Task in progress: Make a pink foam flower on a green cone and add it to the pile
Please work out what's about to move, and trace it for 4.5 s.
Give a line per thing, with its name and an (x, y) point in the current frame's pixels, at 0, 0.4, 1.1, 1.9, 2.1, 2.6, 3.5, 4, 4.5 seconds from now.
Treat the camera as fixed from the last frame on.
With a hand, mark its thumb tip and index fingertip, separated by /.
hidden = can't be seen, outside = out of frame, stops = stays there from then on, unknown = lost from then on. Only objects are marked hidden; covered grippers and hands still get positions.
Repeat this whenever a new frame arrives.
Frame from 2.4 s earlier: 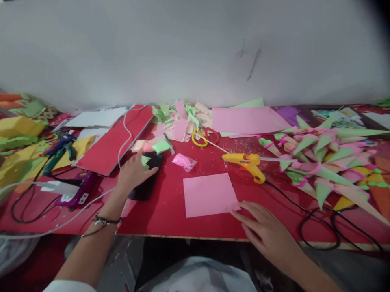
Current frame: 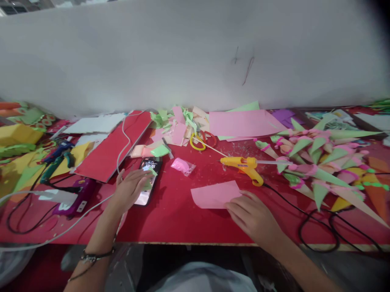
pink paper sheet: (216, 195) (216, 203) (217, 215) (218, 231) (221, 224) (219, 228) (219, 221) stops
bunch of light green triangles: (149, 176) (139, 184) (139, 184) (139, 184) (139, 184) (139, 184) (140, 183) (144, 174) (140, 169)
left hand: (146, 179)/(153, 176) (206, 219)/(207, 204) unknown
right hand: (232, 208)/(225, 208) (227, 208)/(221, 208) (247, 190)/(244, 197) (209, 206)/(214, 214) (222, 203)/(227, 212) (215, 206)/(219, 212) (235, 201)/(236, 208) stops

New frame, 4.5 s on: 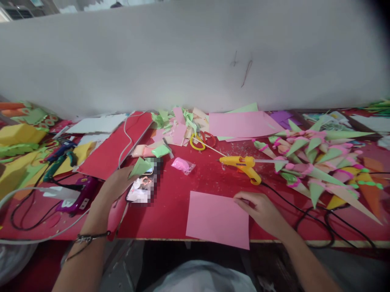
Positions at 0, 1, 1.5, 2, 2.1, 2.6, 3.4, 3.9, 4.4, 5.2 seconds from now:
pink paper sheet: (218, 218) (218, 218) (219, 218) (217, 218) (216, 220) (207, 230) (205, 208) (197, 212) (197, 208) (192, 196)
bunch of light green triangles: (141, 167) (144, 159) (140, 153) (166, 144) (167, 145) (176, 148) stops
left hand: (139, 175)/(138, 175) (145, 164)/(141, 163) (142, 160)/(141, 159) (170, 145)/(167, 135) (182, 153)/(183, 145) (200, 202)/(200, 208) (187, 192)/(189, 197) (182, 190)/(180, 201) (186, 196)/(188, 189) (194, 219)/(195, 200)
right hand: (235, 199)/(233, 206) (234, 199)/(234, 206) (235, 200)/(235, 207) (235, 201)/(234, 207) (233, 202)/(232, 208) (209, 201)/(213, 210) (216, 185)/(215, 191) (215, 192)/(212, 197) (205, 187)/(202, 192) (189, 218)/(192, 198)

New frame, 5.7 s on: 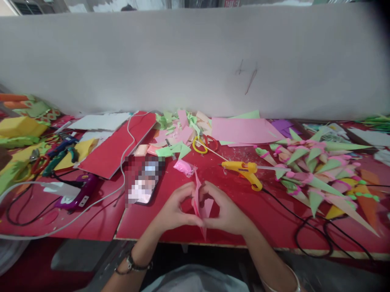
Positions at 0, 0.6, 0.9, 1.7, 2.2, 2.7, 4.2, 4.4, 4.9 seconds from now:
pink paper sheet: (199, 203) (208, 204) (211, 204) (211, 206) (212, 208) (215, 208) (227, 201) (251, 196) (228, 209)
pink paper half sheet: hidden hidden hidden hidden hidden (187, 214) (182, 196) (161, 189) (189, 196)
left hand: (205, 226)/(203, 204) (134, 195)/(126, 178) (139, 192)/(130, 175) (147, 184)/(142, 168) (194, 177)/(198, 169) (194, 173)/(189, 186) (169, 179)/(164, 195) (148, 178)/(150, 191) (160, 192)/(157, 180)
right hand: (196, 223)/(198, 204) (219, 194)/(212, 188) (224, 195)/(217, 188) (221, 196)/(214, 196) (223, 196)/(214, 198) (229, 184)/(231, 196) (245, 187)/(239, 197) (273, 185)/(264, 188) (245, 194)/(239, 199)

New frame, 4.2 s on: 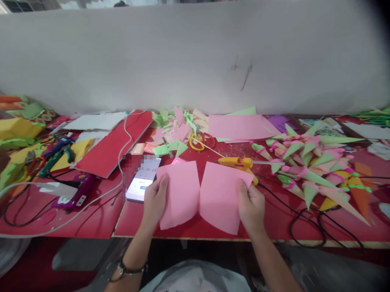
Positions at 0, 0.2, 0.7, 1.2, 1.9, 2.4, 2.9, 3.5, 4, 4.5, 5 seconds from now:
pink paper sheet: (222, 196) (246, 191) (224, 205) (218, 208) (223, 199) (205, 198) (208, 199) (206, 198) (206, 198) (206, 197) (204, 196)
pink paper half sheet: (179, 193) (158, 187) (186, 193) (186, 193) (186, 193) (184, 183) (185, 182) (182, 186) stops
left hand: (165, 176)/(161, 192) (144, 176)/(146, 189) (157, 189)/(154, 178) (147, 199)/(147, 186) (173, 212)/(176, 194) (184, 211)/(185, 191) (181, 206)/(199, 196) (197, 216)/(204, 197) (204, 217)/(202, 189) (202, 217)/(200, 187) (197, 210)/(197, 186)
right hand: (240, 182)/(235, 192) (268, 179)/(259, 182) (241, 189)/(235, 195) (229, 190)/(227, 197) (239, 186)/(235, 183) (218, 217)/(201, 213) (220, 223)/(210, 222) (211, 204)/(215, 212) (208, 201)/(212, 208) (207, 198)/(210, 204) (204, 192)/(206, 198)

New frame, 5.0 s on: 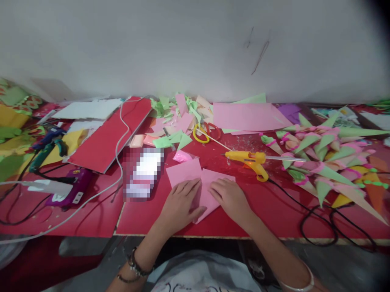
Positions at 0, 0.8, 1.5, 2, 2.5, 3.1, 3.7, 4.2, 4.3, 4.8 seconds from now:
left hand: (203, 207)/(203, 182) (203, 206)/(202, 182) (203, 214)/(203, 186) (197, 220)/(207, 194) (197, 221)/(206, 193) (196, 222)/(206, 193) (187, 216)/(194, 190) (136, 161)/(143, 158) (135, 160)/(142, 156) (135, 162)/(144, 159)
right hand: (210, 188)/(211, 193) (208, 185)/(212, 190) (207, 183)/(211, 188) (208, 183)/(211, 188) (210, 228)/(196, 218) (233, 211)/(225, 200) (220, 219)/(211, 200) stops

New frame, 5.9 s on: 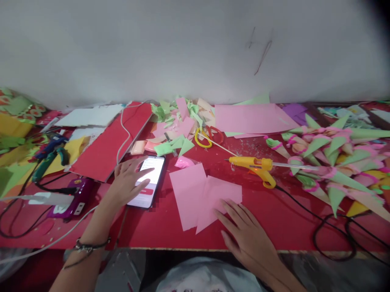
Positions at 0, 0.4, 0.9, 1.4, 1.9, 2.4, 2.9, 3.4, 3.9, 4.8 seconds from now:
pink paper sheet: (215, 200) (215, 200) (215, 200) (219, 203) (227, 208) (215, 231) (205, 220) (206, 214) (206, 209) (205, 209)
pink paper half sheet: (190, 195) (190, 195) (190, 195) (203, 186) (209, 188) stops
left hand: (149, 179)/(154, 169) (148, 188)/(155, 181) (147, 195)/(154, 183) (205, 229)/(210, 209) (196, 211)/(202, 208) (207, 234)/(219, 219) (192, 224)/(203, 220) (196, 236)/(202, 226) (197, 231)/(196, 228) (192, 222)/(181, 231)

